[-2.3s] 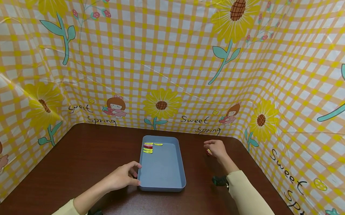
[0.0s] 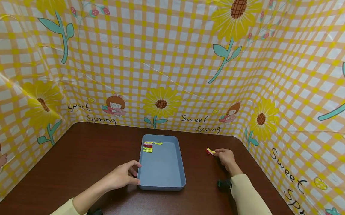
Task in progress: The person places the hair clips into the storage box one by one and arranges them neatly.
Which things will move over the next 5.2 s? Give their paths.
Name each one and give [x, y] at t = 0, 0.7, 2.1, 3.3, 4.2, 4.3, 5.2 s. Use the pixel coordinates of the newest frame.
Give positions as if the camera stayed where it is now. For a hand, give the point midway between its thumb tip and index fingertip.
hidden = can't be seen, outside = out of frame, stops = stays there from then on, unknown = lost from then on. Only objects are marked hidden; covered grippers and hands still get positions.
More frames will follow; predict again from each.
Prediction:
yellow hair clip: [211, 151] [210, 150] [210, 150] [201, 138] [183, 132] [182, 133] [166, 134]
right hand: [223, 151] [222, 151] [222, 151] [212, 139] [196, 133] [194, 133] [179, 134]

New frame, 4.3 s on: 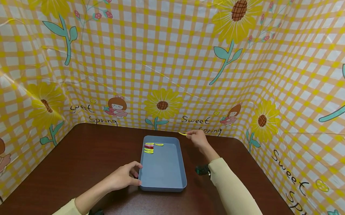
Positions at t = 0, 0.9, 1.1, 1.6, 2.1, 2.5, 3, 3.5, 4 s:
yellow hair clip: [183, 134] [167, 135] [165, 136] [162, 140] [160, 144] [159, 145] stops
right hand: [195, 134] [180, 135] [178, 136] [175, 140] [172, 143] [172, 145] stops

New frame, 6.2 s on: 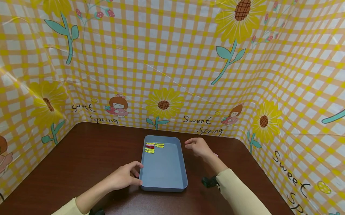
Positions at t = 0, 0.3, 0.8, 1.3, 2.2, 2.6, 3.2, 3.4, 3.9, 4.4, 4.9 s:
right hand: [194, 144] [198, 145] [205, 147] [212, 149] [224, 153] [226, 155] stops

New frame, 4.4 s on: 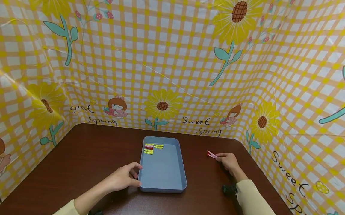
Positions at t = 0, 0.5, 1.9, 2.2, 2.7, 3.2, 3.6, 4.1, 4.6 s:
pink hair clip: [213, 156] [213, 157] [199, 148] [193, 144] [182, 139] [173, 138] [168, 139] [164, 141] [159, 144]
right hand: [224, 157] [224, 158] [211, 147] [205, 143] [194, 139] [186, 138] [180, 138] [176, 141] [172, 144]

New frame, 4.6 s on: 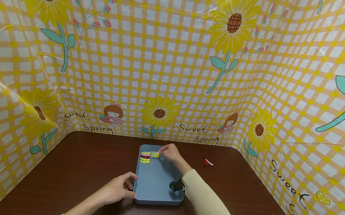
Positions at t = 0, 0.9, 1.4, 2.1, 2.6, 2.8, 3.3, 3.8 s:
right hand: [169, 151] [166, 155] [167, 157] [167, 157] [170, 152] [175, 150] [186, 150] [199, 151]

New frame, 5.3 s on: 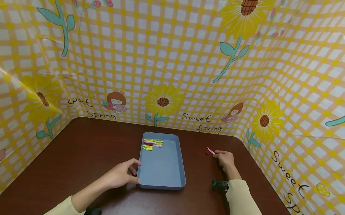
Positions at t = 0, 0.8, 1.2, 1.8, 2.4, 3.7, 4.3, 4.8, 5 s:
pink hair clip: [211, 151] [211, 151] [210, 151] [210, 152] [210, 152] [198, 146] [183, 138] [172, 136] [168, 137]
right hand: [223, 152] [221, 153] [221, 153] [221, 154] [221, 152] [209, 146] [194, 138] [183, 135] [179, 137]

